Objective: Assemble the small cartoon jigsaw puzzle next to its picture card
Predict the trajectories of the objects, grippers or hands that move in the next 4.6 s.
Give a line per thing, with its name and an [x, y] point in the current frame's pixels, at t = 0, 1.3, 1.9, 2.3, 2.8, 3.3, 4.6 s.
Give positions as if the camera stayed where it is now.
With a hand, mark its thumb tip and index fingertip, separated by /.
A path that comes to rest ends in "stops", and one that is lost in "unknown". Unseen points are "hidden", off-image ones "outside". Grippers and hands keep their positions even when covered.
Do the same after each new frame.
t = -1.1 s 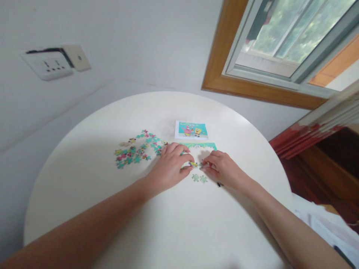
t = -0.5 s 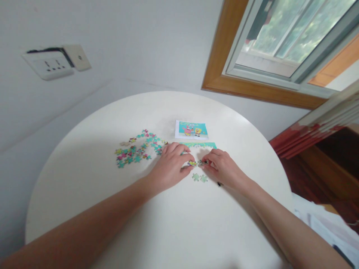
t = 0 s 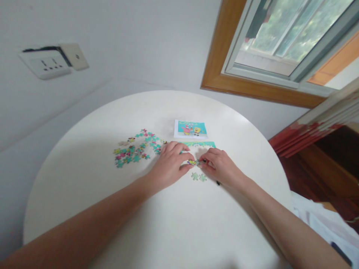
black, yellow and green puzzle piece: [219, 183] [219, 183] [219, 183] [219, 183] [219, 183] [219, 183] [214, 171]
right hand: [201, 165]/[200, 163] [208, 163]/[206, 162] [207, 165]/[203, 162] [208, 165]/[203, 162] [215, 162]/[206, 164] [224, 170]/[217, 171] [216, 174]/[211, 170]

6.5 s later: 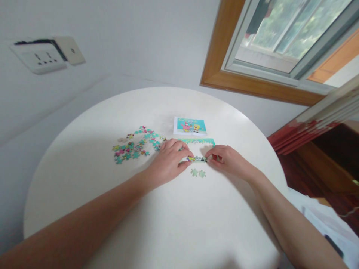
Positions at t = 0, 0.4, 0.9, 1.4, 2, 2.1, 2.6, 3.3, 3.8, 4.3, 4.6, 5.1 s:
light green puzzle piece: [195, 173] [195, 173] [195, 173] [195, 173] [194, 173] [194, 173] [194, 174] [215, 156] [211, 157] [216, 154] [214, 157] [213, 158]
left hand: [191, 162]/[193, 159] [187, 156]/[193, 154] [186, 156]/[192, 154] [186, 155]/[191, 154] [186, 157]/[193, 155] [186, 157]/[193, 155] [187, 157]/[192, 156] [188, 160]/[194, 158] stops
right hand: [213, 160]/[206, 158] [208, 174]/[205, 174] [200, 177]/[194, 169] [191, 175]/[193, 168] [197, 175]/[195, 172] [197, 175]/[196, 172] [200, 175]/[195, 174] [217, 156]/[218, 155] [212, 159]/[213, 157] [220, 153]/[215, 154] [220, 160]/[215, 160] [216, 161]/[212, 159]

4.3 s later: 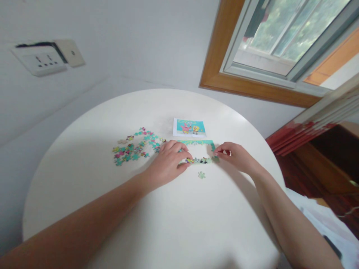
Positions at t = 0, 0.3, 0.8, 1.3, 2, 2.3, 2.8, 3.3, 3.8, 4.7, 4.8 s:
light green puzzle piece: [215, 155] [213, 158] [212, 160] stops
right hand: [219, 154]/[214, 156] [219, 161]/[214, 161] [216, 162]/[211, 160] [212, 164]/[210, 160] [216, 162]/[214, 159] [215, 163]/[213, 161] [217, 162]/[213, 162] [218, 161]/[212, 161] stops

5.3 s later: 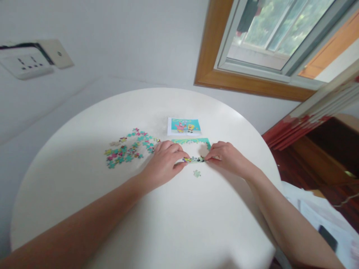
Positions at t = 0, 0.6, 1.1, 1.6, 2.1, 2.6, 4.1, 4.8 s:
light green puzzle piece: [197, 173] [197, 173] [197, 173] [197, 173] [197, 173] [197, 172] [182, 162] [179, 162]
left hand: [186, 163]/[190, 159] [184, 161]/[188, 158] [185, 162]/[188, 159] [185, 163]/[188, 159] [183, 158]/[188, 156] [178, 154]/[184, 152] [178, 158]/[178, 160] [170, 155]/[166, 158]
right hand: [211, 158]/[206, 161] [220, 157]/[215, 159] [219, 158]/[213, 161] [220, 157]/[214, 159] [208, 166]/[206, 166] [201, 175]/[199, 174] [192, 165]/[185, 164] [192, 166]/[186, 163]

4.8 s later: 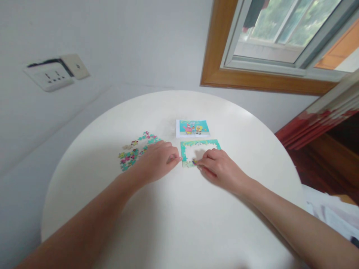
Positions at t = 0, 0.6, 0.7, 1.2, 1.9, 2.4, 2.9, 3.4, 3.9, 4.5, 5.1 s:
left hand: [179, 157]/[176, 160] [182, 162]/[179, 165] [182, 162]/[179, 165] [180, 160]/[178, 163] [179, 160]/[179, 163] [179, 160]/[179, 164] [179, 158]/[180, 160] [188, 167]/[184, 141] unknown
right hand: [202, 168]/[196, 165] [195, 178]/[191, 165] [195, 179]/[191, 165] [193, 180]/[190, 165] [192, 180]/[190, 165] [208, 166]/[197, 164] [230, 147]/[220, 146] [231, 162]/[221, 143] [228, 161]/[218, 145] [222, 164]/[216, 137] [224, 163]/[216, 139]

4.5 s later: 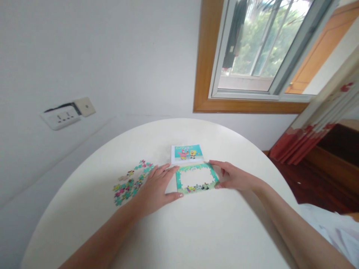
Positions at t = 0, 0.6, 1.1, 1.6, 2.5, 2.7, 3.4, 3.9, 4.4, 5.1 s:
pile of colorful puzzle pieces: [134, 182] [134, 182] [134, 182] [134, 182] [134, 182] [134, 182] [138, 183] [137, 183] [144, 182] [151, 183]

